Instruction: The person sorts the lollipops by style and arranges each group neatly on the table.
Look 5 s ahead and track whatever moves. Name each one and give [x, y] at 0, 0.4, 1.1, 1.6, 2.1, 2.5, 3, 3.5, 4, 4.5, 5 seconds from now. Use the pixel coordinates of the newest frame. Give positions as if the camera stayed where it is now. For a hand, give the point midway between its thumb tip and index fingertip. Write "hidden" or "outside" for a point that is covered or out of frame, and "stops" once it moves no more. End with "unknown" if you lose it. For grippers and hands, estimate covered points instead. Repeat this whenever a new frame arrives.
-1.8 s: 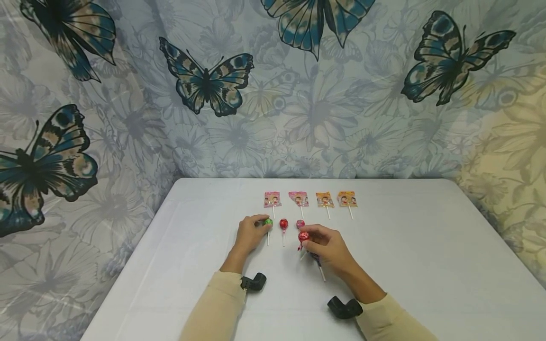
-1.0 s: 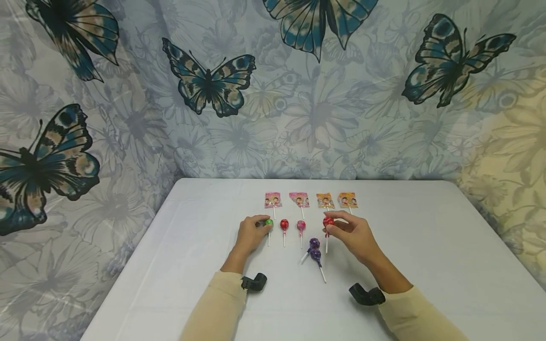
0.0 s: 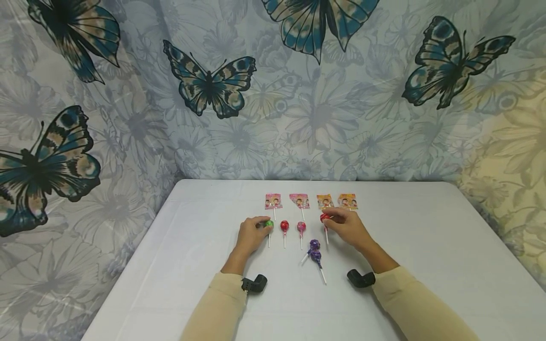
red round lollipop: [324, 220] [319, 224] [317, 227] stops
right hand: [331, 218] [326, 223] [323, 225] [323, 226] [326, 222] [329, 222] [325, 235] [324, 240] [324, 243] stops

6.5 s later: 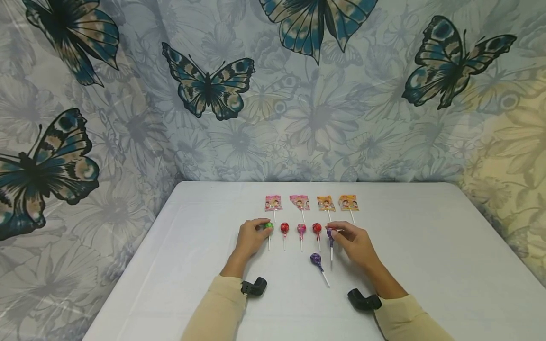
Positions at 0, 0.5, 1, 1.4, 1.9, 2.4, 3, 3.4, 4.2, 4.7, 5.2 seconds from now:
purple round lollipop: [330, 234] [339, 227] [338, 226] [334, 227] stops
right hand: [338, 230] [344, 225] [345, 223] [340, 223] [340, 225] [339, 227] [339, 227] [341, 226] [347, 231] [341, 242] [329, 252]

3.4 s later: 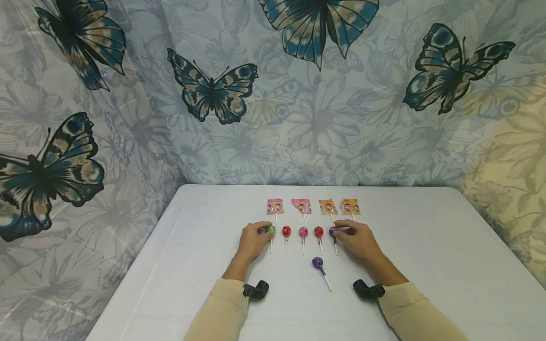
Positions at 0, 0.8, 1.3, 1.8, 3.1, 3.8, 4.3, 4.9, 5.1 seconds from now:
purple round lollipop: [318, 264] [318, 264] [318, 264] [318, 264] [321, 265] [328, 254] [337, 246] [354, 233] [355, 231]
right hand: [342, 229] [349, 234] [343, 245] [331, 255] [325, 266] [332, 254] [343, 245] [360, 231] [362, 229]

